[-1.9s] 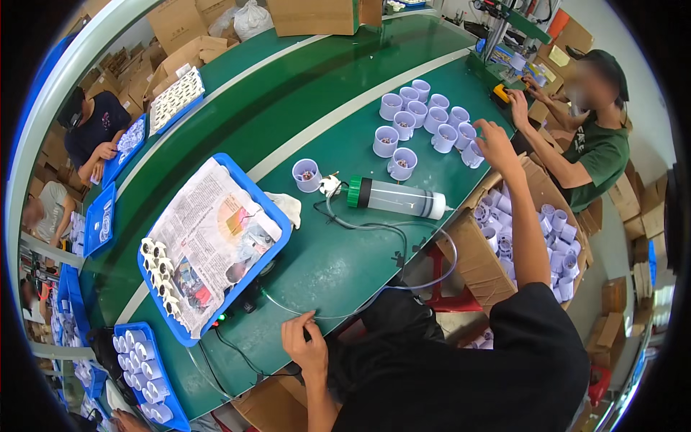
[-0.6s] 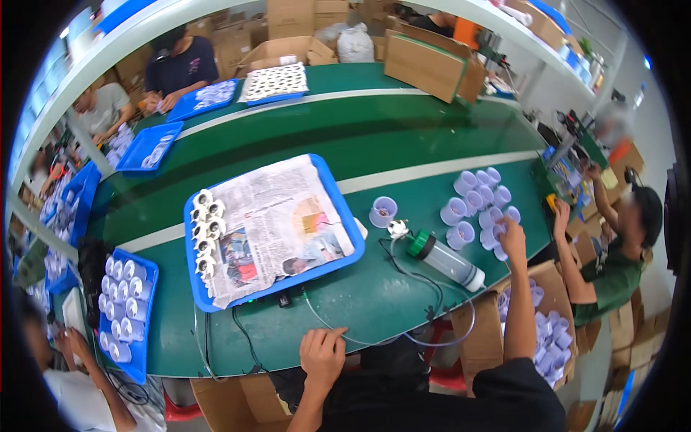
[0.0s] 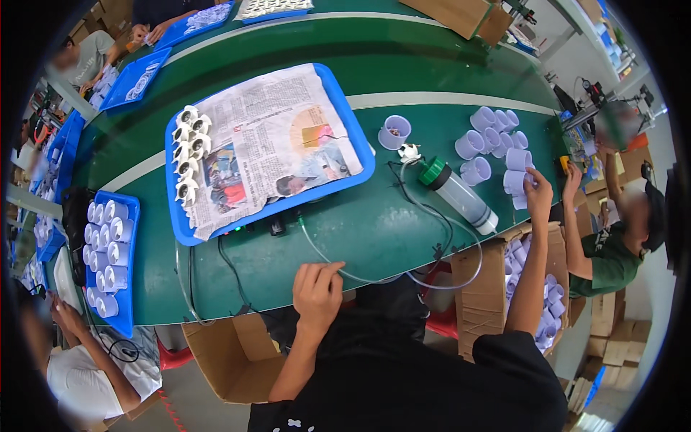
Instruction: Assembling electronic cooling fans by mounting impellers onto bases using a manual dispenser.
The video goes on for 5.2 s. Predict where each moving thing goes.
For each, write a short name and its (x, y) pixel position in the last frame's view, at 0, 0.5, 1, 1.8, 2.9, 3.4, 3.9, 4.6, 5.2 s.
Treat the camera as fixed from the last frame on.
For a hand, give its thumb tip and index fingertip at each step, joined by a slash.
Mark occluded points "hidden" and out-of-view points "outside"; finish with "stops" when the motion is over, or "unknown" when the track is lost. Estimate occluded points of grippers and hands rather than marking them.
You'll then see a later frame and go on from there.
clear dispenser syringe with green cap: (458, 195) (458, 195) (458, 195) (458, 195) (458, 195) (458, 195) (453, 194) (448, 218) (441, 216)
lavender cylindrical fan housing: (515, 183) (505, 206) (514, 191) (502, 211) (368, 259) (361, 262) (354, 263) (367, 257) (369, 254)
lavender cylindrical fan housing: (517, 160) (501, 183) (520, 169) (500, 187) (352, 232) (350, 228) stops
left hand: (330, 271)/(338, 264) (327, 274)/(336, 266) (327, 274)/(336, 267) (326, 273)/(336, 268) (382, 285)/(323, 230) (375, 271)/(328, 222) (371, 279)/(331, 245) (375, 270)/(352, 245) (378, 269)/(352, 244)
right hand: (524, 180)/(526, 168) (513, 207)/(508, 189) (525, 193)/(525, 178) (511, 211)/(509, 192) (387, 258)/(366, 238) (399, 244)/(413, 218) (437, 191)/(448, 161) (533, 226)/(459, 136) (513, 221)/(454, 153)

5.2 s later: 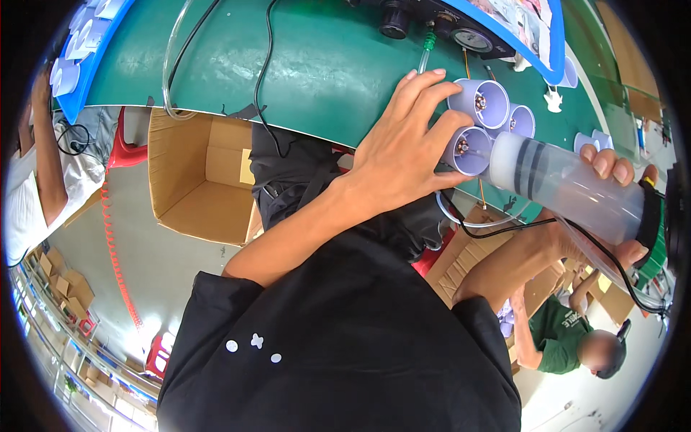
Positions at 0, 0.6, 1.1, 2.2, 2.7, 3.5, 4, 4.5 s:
clear dispenser syringe with green cap: (574, 192) (572, 183) (573, 183) (587, 149) (585, 141) (597, 179) (592, 175) (593, 175)
right hand: (632, 275)/(642, 172) (637, 272)/(648, 154) (640, 267)/(647, 153) (647, 232)/(646, 142) (649, 213)/(641, 131) (640, 250)/(649, 181) (635, 236)/(627, 166) (638, 236)/(639, 168)

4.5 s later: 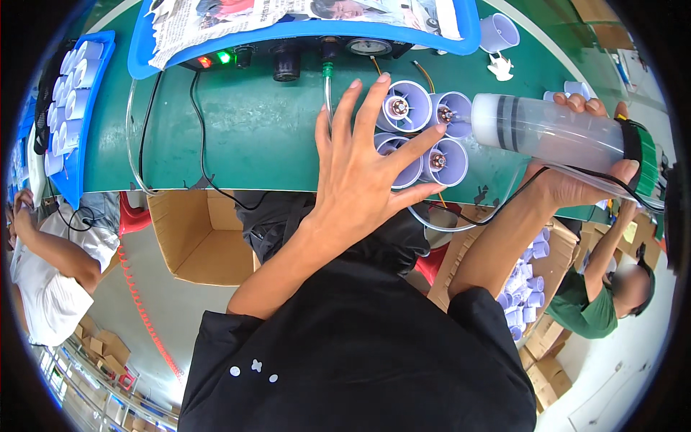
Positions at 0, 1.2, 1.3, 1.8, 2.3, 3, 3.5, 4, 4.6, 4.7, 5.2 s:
clear dispenser syringe with green cap: (561, 135) (554, 178) (554, 179) (554, 179) (554, 178) (567, 184) (541, 149) (558, 176) stops
lavender cylindrical fan housing: (398, 162) (398, 162) (398, 162) (398, 162) (398, 162) (398, 162) (400, 160) (292, 116) (298, 128) (299, 129) (302, 132)
lavender cylindrical fan housing: (444, 162) (445, 164) (445, 165) (443, 164) (442, 164) (442, 165) (429, 172) stops
white fan impeller: hidden hidden hidden hidden hidden hidden hidden (177, 3) (161, 7) (185, 19) (292, 137)
left hand: (430, 188)/(440, 136) (427, 187)/(436, 150) (427, 186)/(436, 150) (430, 186)/(435, 153) (428, 186)/(435, 150) (427, 187)/(434, 149) (395, 185)/(383, 137) (325, 126)/(280, 91) (333, 140)/(292, 97) (333, 140)/(292, 97) (334, 146)/(296, 97)
right hand: (633, 188)/(615, 106) (621, 241)/(612, 145) (622, 240)/(613, 144) (623, 245)/(618, 137) (622, 242)/(616, 139) (626, 251)/(625, 166) (521, 145)/(552, 125) (419, 21)/outside (220, 20)/(192, 13) (263, 37)/(214, 28) (321, 118)/(330, 115)

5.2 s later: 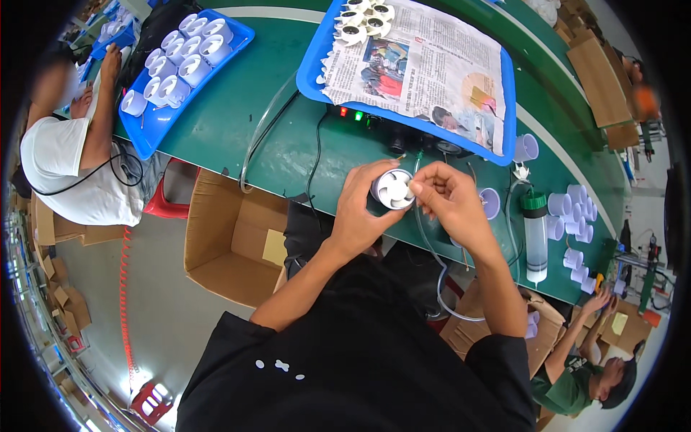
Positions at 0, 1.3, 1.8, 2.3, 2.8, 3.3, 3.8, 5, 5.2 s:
lavender cylindrical fan housing: (393, 190) (133, 129) (139, 120) (139, 120) (139, 120) (139, 120) (139, 120) hidden hidden
lavender cylindrical fan housing: (450, 191) (450, 191) (450, 191) (421, 195) (417, 193) (422, 195) (418, 193) (185, 122) (195, 117)
white fan impeller: (395, 190) (129, 127) (133, 118) (133, 118) (133, 118) (133, 118) (133, 118) hidden hidden
white fan impeller: (351, 32) (351, 32) (390, 84) (434, 161) (426, 191) (429, 196) (422, 192) (183, 118) (192, 112)
left hand: (404, 207)/(391, 165) (144, 127)/(120, 122) (428, 213)/(427, 169) (431, 215)/(418, 173) (422, 213)/(417, 171) (424, 215)/(424, 174) (421, 214)/(418, 171) (210, 125)/(166, 125) (212, 121)/(185, 111)
right hand: (410, 185)/(413, 185) (395, 93)/(399, 104) (370, 57)/(364, 48) (453, 190)/(450, 174) (435, 193)/(441, 190) (436, 188)/(441, 187) (446, 183)/(458, 203) (502, 219)/(490, 239) (497, 222)/(482, 241)

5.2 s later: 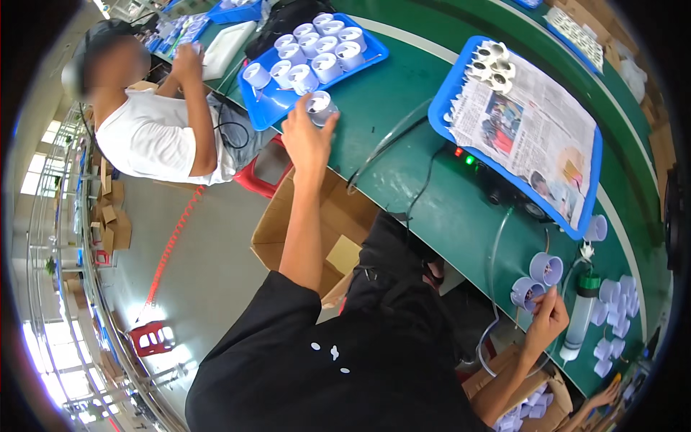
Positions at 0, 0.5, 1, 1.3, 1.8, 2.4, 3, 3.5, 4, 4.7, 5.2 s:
lavender cylindrical fan housing: (318, 108) (269, 91) (290, 94) stops
lavender cylindrical fan housing: (527, 294) (527, 294) (527, 294) (527, 294) (474, 214) (482, 220) (486, 229) stops
white fan impeller: (317, 103) (303, 97) (283, 90) stops
white fan impeller: hidden hidden hidden hidden (497, 78) (515, 131) (491, 226) stops
left hand: (332, 117)/(309, 99) (278, 96)/(247, 83) (404, 197)/(406, 182) (502, 311)/(523, 271) (480, 231)/(468, 194) (484, 239)/(482, 199) (480, 248)/(488, 208) (485, 250)/(494, 213) (483, 249)/(490, 212) (480, 249)/(491, 212) (478, 246)/(490, 213)
right hand: (554, 288)/(536, 303) (556, 289)/(537, 303) (578, 294)/(564, 298) (547, 293)/(537, 301) (513, 114)/(512, 106) (520, 160)/(517, 152) (503, 230)/(504, 227) (503, 227)/(505, 247) (497, 235)/(498, 229) (504, 232)/(506, 252) (496, 232)/(501, 245)

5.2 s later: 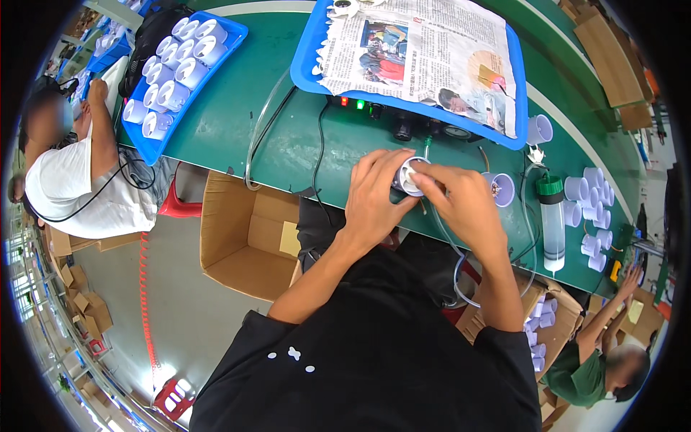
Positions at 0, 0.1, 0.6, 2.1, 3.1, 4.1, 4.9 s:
lavender cylindrical fan housing: (411, 177) (409, 176) (413, 179) (151, 126) stops
lavender cylindrical fan housing: (498, 189) (498, 189) (498, 189) (498, 189) (384, 170) (398, 182) (396, 181)
white fan impeller: (412, 176) (410, 174) (412, 178) (144, 124) stops
white fan impeller: hidden hidden hidden (342, 6) hidden (396, 181) (394, 181)
left hand: (411, 193)/(410, 155) (411, 192)/(407, 151) (409, 195)/(411, 156) (226, 132)/(216, 122) (394, 188)/(377, 146) (401, 199)/(394, 159) (398, 199)/(396, 159)
right hand: (422, 175)/(434, 186) (425, 178)/(436, 185) (423, 192)/(422, 173) (476, 192)/(478, 186) (345, 25)/(339, 19) (422, 175)/(431, 165) (411, 176)/(426, 198)

